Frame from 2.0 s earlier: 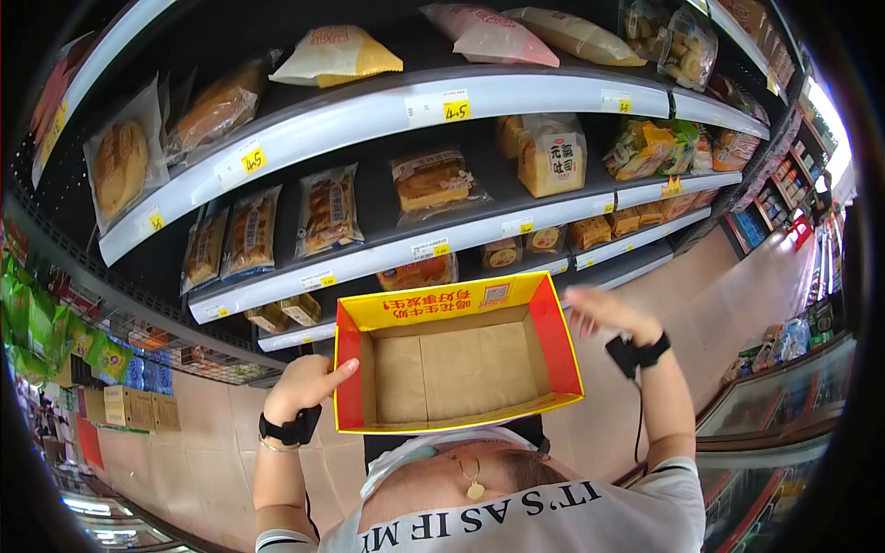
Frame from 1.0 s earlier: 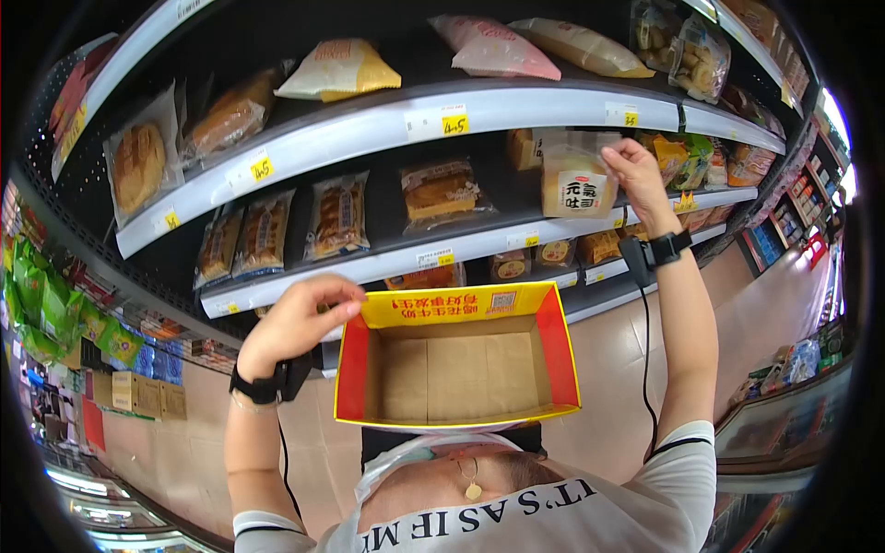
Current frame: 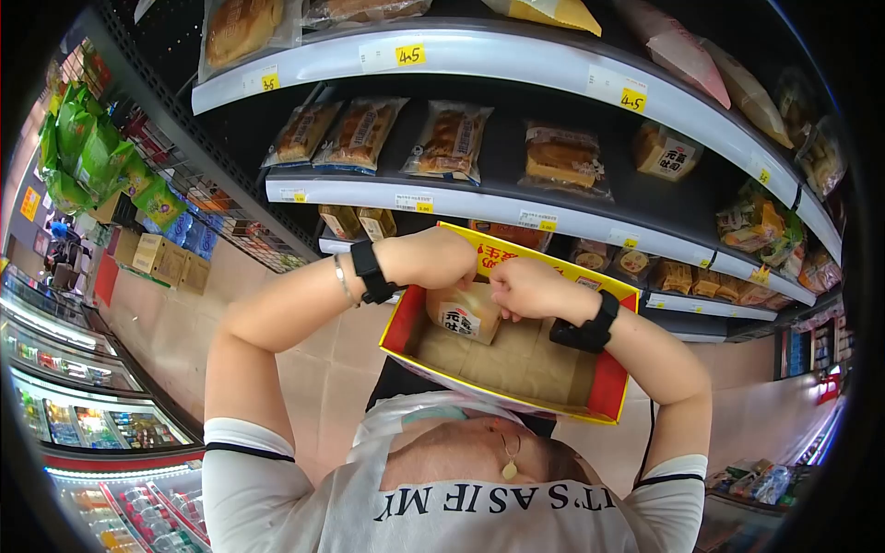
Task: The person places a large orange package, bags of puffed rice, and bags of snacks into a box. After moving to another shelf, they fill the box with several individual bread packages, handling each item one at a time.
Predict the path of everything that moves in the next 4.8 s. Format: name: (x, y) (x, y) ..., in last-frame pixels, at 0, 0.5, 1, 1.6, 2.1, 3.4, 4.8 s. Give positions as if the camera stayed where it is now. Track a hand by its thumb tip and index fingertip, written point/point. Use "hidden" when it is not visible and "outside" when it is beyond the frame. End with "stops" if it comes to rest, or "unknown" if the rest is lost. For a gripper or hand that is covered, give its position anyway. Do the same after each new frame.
square toast pack with white label: (462, 312) (459, 306) (473, 297) (477, 294) (483, 301) (467, 295) (475, 296)
square toast pack with white label: (666, 153) (666, 153) (666, 153) (669, 163) (691, 212) (445, 342) (445, 341)
left hand: (456, 284)/(461, 281) (454, 278)/(452, 279) (457, 277)/(470, 260) (431, 267)/(449, 251) (462, 277)/(480, 264) (425, 313)/(426, 311) (487, 271)/(498, 252)
right hand: (496, 294)/(505, 301) (489, 295)/(496, 300) (588, 206)/(591, 189) (691, 135)/(695, 128) (729, 182)/(725, 182) (486, 346)/(492, 348) (590, 187)/(599, 202)

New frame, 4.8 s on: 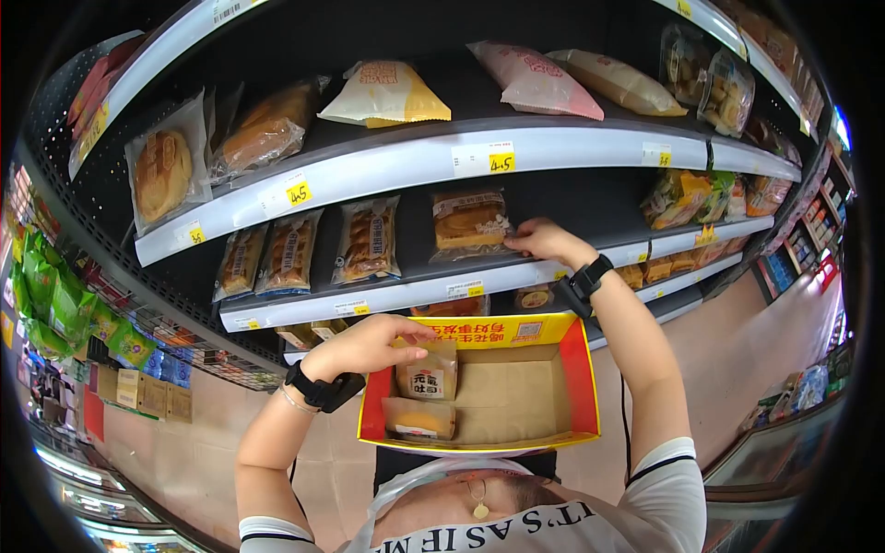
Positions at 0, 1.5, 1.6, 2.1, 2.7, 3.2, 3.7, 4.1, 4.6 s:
clear pack of golden sandwich cake: (470, 223) (497, 368) (497, 370) (486, 370) stops
blue-edged pack of twist bread: (369, 239) (369, 239) (369, 239) (369, 239) (369, 239) (369, 239) (366, 239) (351, 239) (360, 270)
left hand: (424, 355)/(431, 333) (429, 326)/(439, 304) (418, 326)/(428, 305) (337, 293)/(328, 265) (334, 291)/(327, 275) (337, 288)/(333, 279) (337, 281)/(332, 275) (319, 254)/(314, 251) (299, 273)/(289, 275)
right hand: (503, 241)/(516, 250) (530, 330)/(536, 325) (521, 349)/(527, 343) (516, 344)/(520, 342) (520, 340)/(525, 340) (524, 345)/(527, 346) (513, 368)/(513, 354) (475, 328)/(478, 326) (446, 258)/(426, 297)

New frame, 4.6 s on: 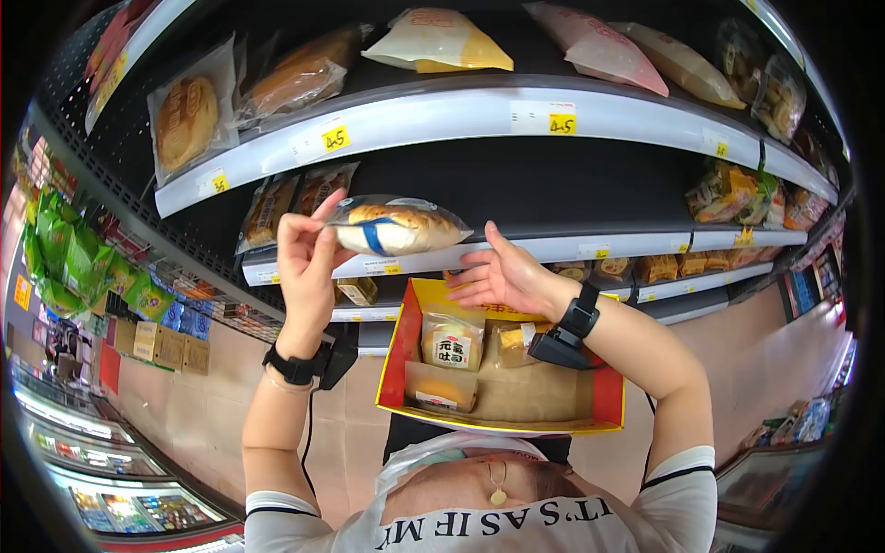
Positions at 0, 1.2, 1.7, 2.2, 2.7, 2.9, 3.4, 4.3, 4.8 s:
blue-edged pack of twist bread: (396, 227) (541, 338) (545, 374) (553, 366) (558, 361) (557, 359) (560, 358) hidden hidden
blue-edged pack of twist bread: (324, 189) (324, 189) (324, 189) (324, 189) (319, 203) (319, 208) (310, 224) (484, 317) (559, 364)
left hand: (330, 226)/(318, 227) (442, 352)/(442, 346) (357, 297)/(361, 296) (315, 246)/(327, 250) (310, 233)/(312, 237) (289, 230)/(291, 231) (264, 247)/(280, 233) (383, 359)/(395, 338) (358, 318)/(364, 316)
right hand: (489, 221)/(462, 262) (611, 322)/(612, 319) (570, 350)/(582, 347) (571, 350)/(579, 345) (578, 339)/(585, 338) (579, 339)/(586, 336) (567, 316)/(566, 302) (579, 251)/(528, 250) (577, 328)/(556, 328)

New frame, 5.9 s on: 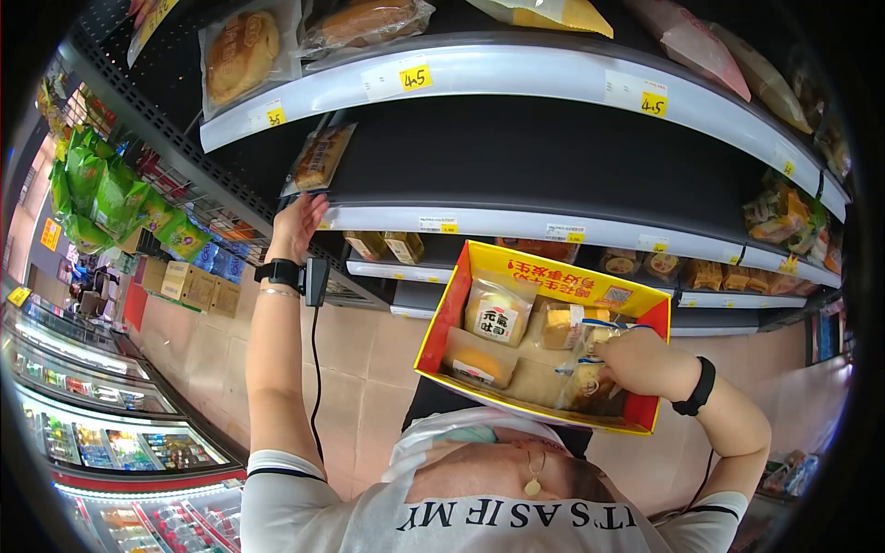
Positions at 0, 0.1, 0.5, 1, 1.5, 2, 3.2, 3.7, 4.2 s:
blue-edged pack of twist bread: (319, 159) (320, 159) (323, 153) (311, 184) (448, 280) (536, 310) (561, 376) (559, 387) (561, 386)
left hand: (303, 192)/(314, 193) (301, 190)/(312, 191) (293, 175)/(298, 178) (250, 195)/(265, 187) (313, 268)/(345, 246) (423, 298)/(445, 286) (456, 364)/(469, 326) stops
right hand: (605, 376)/(612, 366) (611, 372)/(612, 354) (624, 362)/(618, 339) (617, 346)/(615, 327) (603, 268)/(568, 262) (633, 257)/(587, 250) (569, 345)/(579, 356) (561, 386)/(573, 381) (590, 386)/(598, 381)

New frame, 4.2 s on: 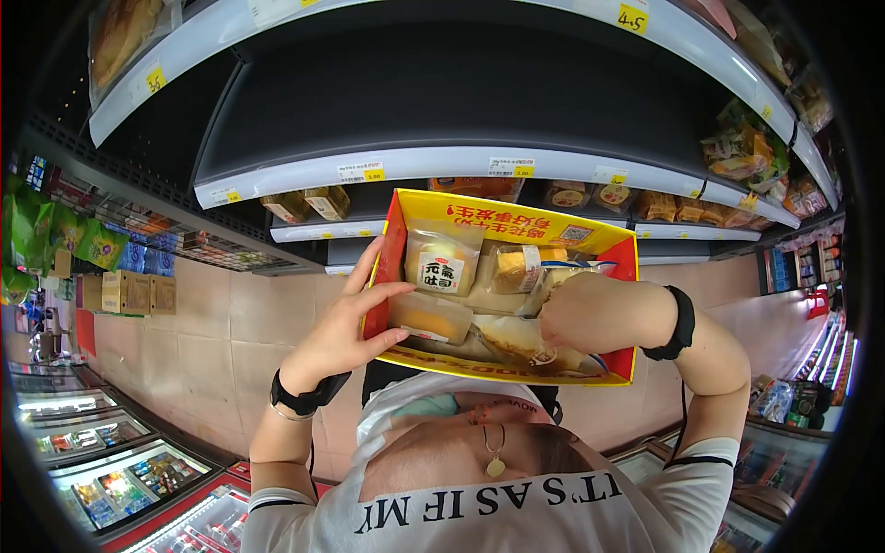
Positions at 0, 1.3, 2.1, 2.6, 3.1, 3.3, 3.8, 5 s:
square toast pack with white label: (430, 319) (428, 319) (439, 310) (445, 279) (444, 291) (457, 323) (507, 246) (604, 87)
left hand: (404, 338)/(414, 291) (410, 339)/(398, 250) (409, 343)/(395, 246) (412, 343)/(392, 245) (403, 342)/(380, 246) (396, 328)/(373, 214) (474, 168)/(484, 181) (586, 55)/(588, 49)
right hand: (562, 341)/(570, 334) (457, 321)/(475, 298) (470, 308)/(483, 295) (448, 262)/(470, 272) (463, 289)/(482, 281) (482, 325)/(504, 309) (616, 203)/(592, 197) (592, 125)/(667, 86)

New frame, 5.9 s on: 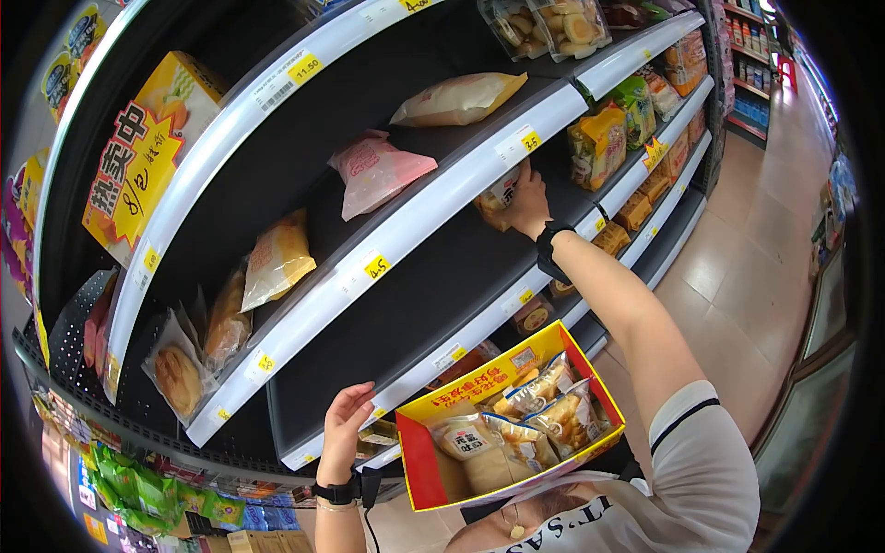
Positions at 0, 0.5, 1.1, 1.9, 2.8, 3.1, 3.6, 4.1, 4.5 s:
left hand: (370, 404)/(369, 389) (379, 422)/(379, 410) (394, 431)/(395, 417) (425, 438)/(421, 415) (436, 444)/(433, 422) (433, 446)/(431, 421) (432, 444)/(429, 413) (434, 444)/(433, 426) (432, 445)/(430, 433)
right hand: (494, 217)/(529, 155) (508, 214)/(535, 158) (510, 325)/(510, 321) (516, 379)/(510, 368) (547, 391)/(532, 376) (543, 389)/(529, 375) (470, 415)/(469, 412) (449, 425)/(451, 420) (438, 439)/(440, 432)

